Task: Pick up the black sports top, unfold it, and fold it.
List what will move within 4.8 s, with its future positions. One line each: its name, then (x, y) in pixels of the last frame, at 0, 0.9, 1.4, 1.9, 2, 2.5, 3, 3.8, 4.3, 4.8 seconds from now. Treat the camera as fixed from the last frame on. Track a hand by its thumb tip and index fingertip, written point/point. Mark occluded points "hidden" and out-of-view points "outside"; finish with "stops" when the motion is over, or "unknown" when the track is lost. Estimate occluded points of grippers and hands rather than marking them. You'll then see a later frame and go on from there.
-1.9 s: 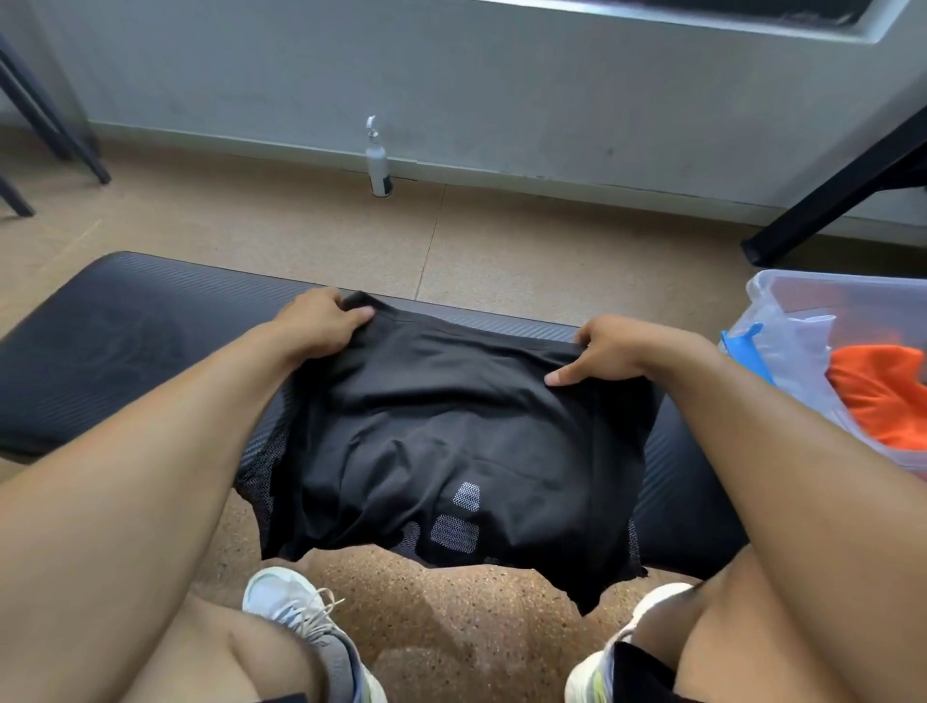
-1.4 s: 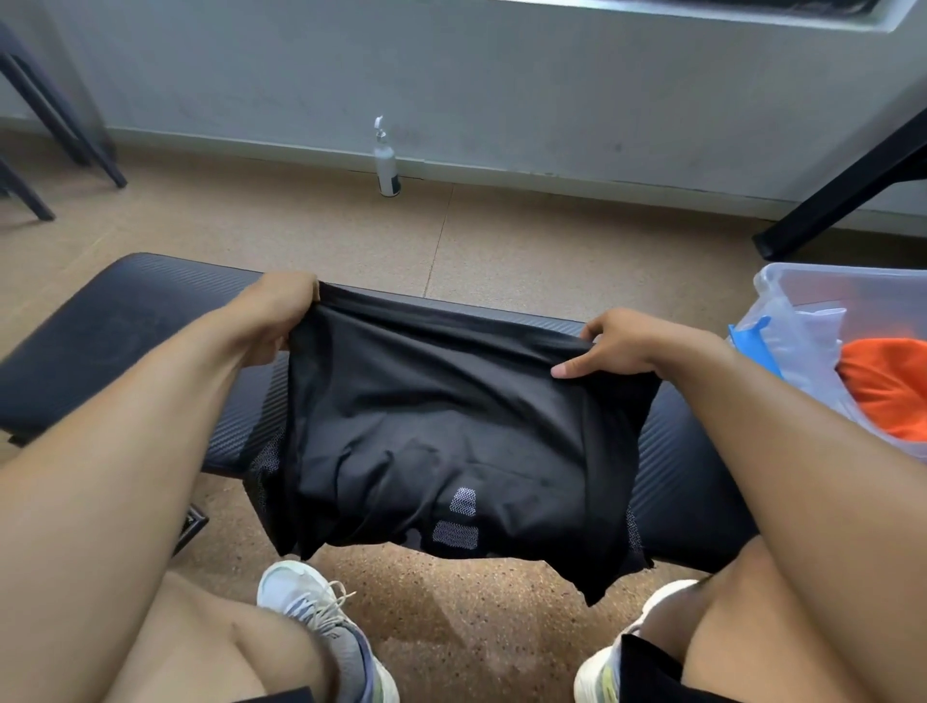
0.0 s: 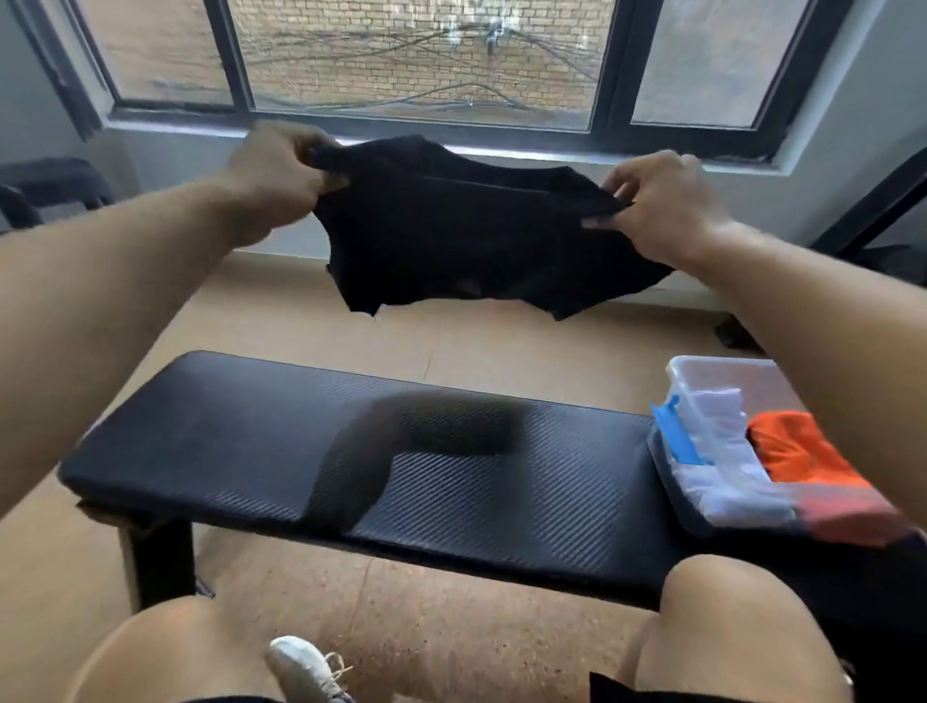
black sports top: (471, 229) (458, 471) (478, 477) (466, 471) (469, 472) (438, 449) (432, 472) (436, 440) (439, 460) (436, 448)
left hand: (344, 184)/(352, 169) (316, 469)/(316, 459) (490, 493)/(464, 420) (569, 593)/(587, 505) (578, 587)/(596, 516) (405, 415)/(418, 429) (387, 430)/(394, 427) (353, 399)/(350, 388) (352, 423)/(321, 393) (370, 404)/(370, 399)
right hand: (576, 221)/(595, 206) (531, 494)/(523, 511) (517, 401)/(526, 393) (560, 403)/(574, 380) (557, 396)/(566, 372) (532, 411)/(525, 402) (575, 566)/(575, 531) (507, 368)/(524, 377) (511, 396)/(532, 391) (496, 384)/(497, 373)

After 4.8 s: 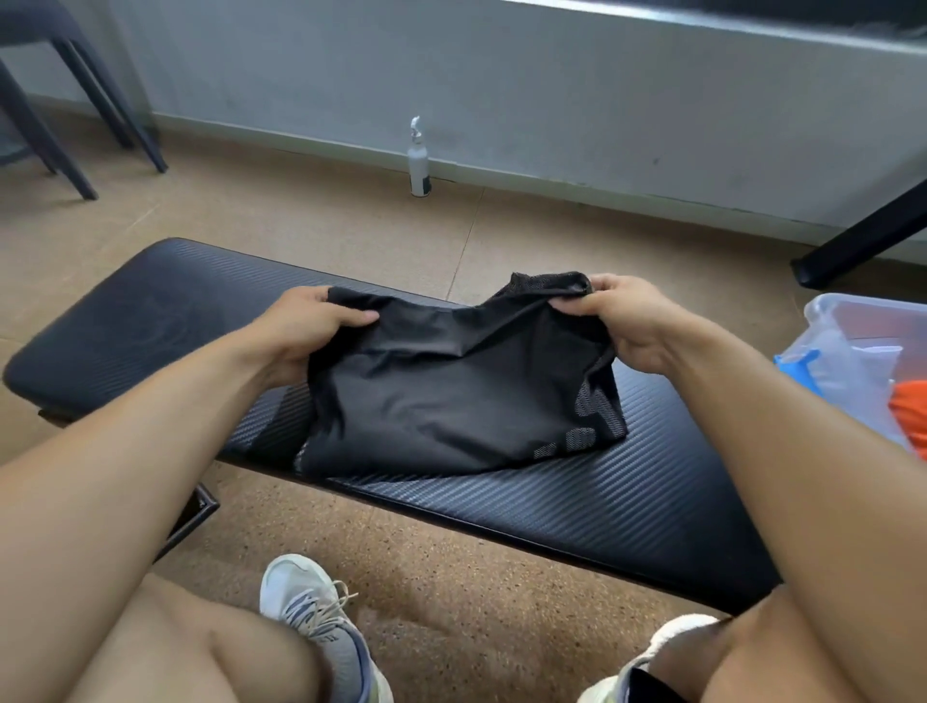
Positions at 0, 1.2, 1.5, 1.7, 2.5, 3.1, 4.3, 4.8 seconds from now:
black sports top: (463, 384) (495, 403) (496, 403) (501, 408) (497, 391) (499, 409) (470, 406) (479, 401)
left hand: (381, 322)/(383, 315) (393, 285)/(385, 263) (491, 372)/(492, 331) (484, 366)/(471, 318) (598, 486)/(608, 465) (428, 439)/(426, 451) (415, 339)/(406, 334) (418, 334)/(421, 338)
right hand: (549, 309)/(551, 295) (629, 345)/(617, 319) (513, 372)/(515, 331) (544, 358)/(544, 321) (601, 337)/(606, 326) (603, 436)/(575, 449) (502, 354)/(516, 337) (521, 324)/(537, 330)

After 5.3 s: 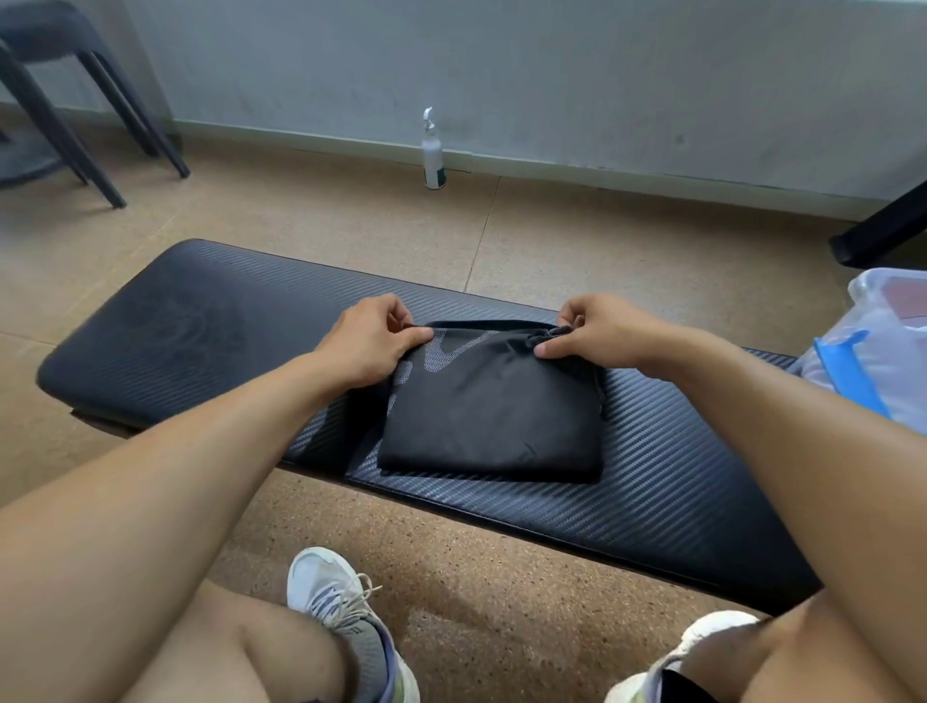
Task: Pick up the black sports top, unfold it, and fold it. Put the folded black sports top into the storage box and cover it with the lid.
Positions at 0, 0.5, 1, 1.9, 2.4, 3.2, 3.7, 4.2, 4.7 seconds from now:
black sports top: (492, 401) (537, 423) (523, 407) (480, 389) (476, 379) (511, 370) outside outside outside
left hand: (435, 331)/(410, 336) (579, 513)/(521, 398) (496, 435)/(499, 425) (441, 345)/(438, 346) (436, 337)/(425, 328) (468, 305)/(471, 295) (790, 238)/(775, 181) outside outside
right hand: (531, 349)/(560, 340) (571, 398)/(568, 369) (589, 516)/(549, 440) (514, 400)/(536, 323) (507, 371)/(509, 329) (492, 361)/(523, 336) outside outside outside

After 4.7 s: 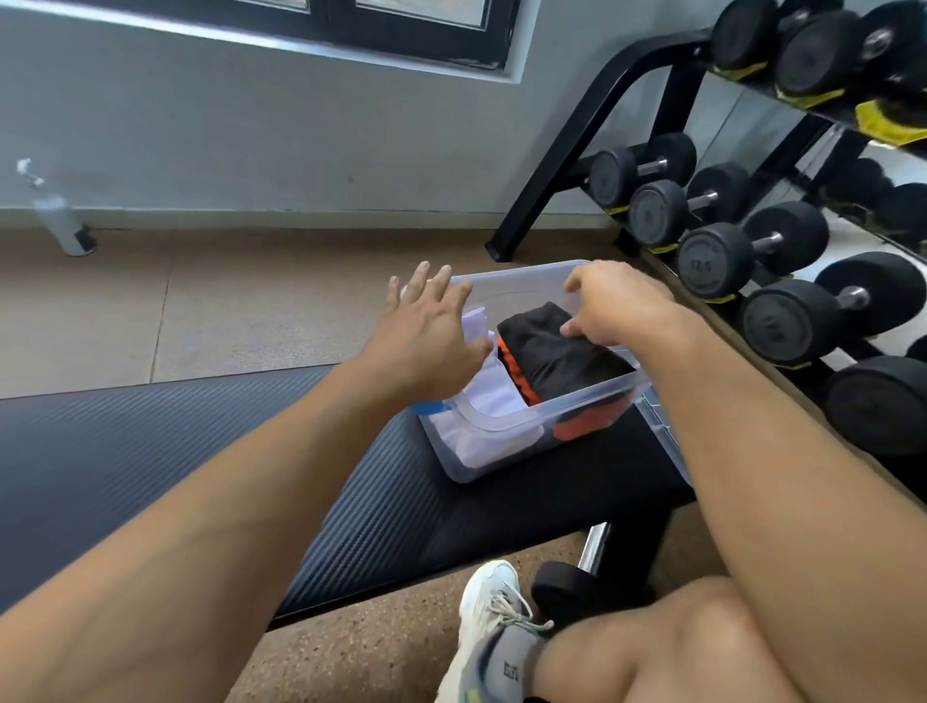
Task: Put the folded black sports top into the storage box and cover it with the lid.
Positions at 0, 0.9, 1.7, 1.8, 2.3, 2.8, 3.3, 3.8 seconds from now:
clear lid with blue handle: (662, 431) (724, 410) (611, 169) (611, 169) (570, 237) (545, 314) (542, 318) (602, 330)
clear storage box with blue latches: (529, 374) (529, 374) (529, 374) (529, 374) (529, 374) (529, 374) (508, 370) (560, 378)
left hand: (488, 328)/(465, 274) (545, 410)/(512, 321) (449, 260)/(355, 142) (437, 236)/(379, 169) (416, 260)/(392, 225) (456, 332)/(429, 308) (436, 334)/(378, 268) (505, 360)/(472, 288)
right hand: (559, 335)/(575, 297) (634, 412)/(654, 409) (663, 203)/(674, 168) (643, 200)/(655, 148) (660, 244)/(680, 227) (626, 298)/(625, 288) (619, 307)/(629, 308) (682, 308)/(688, 295)

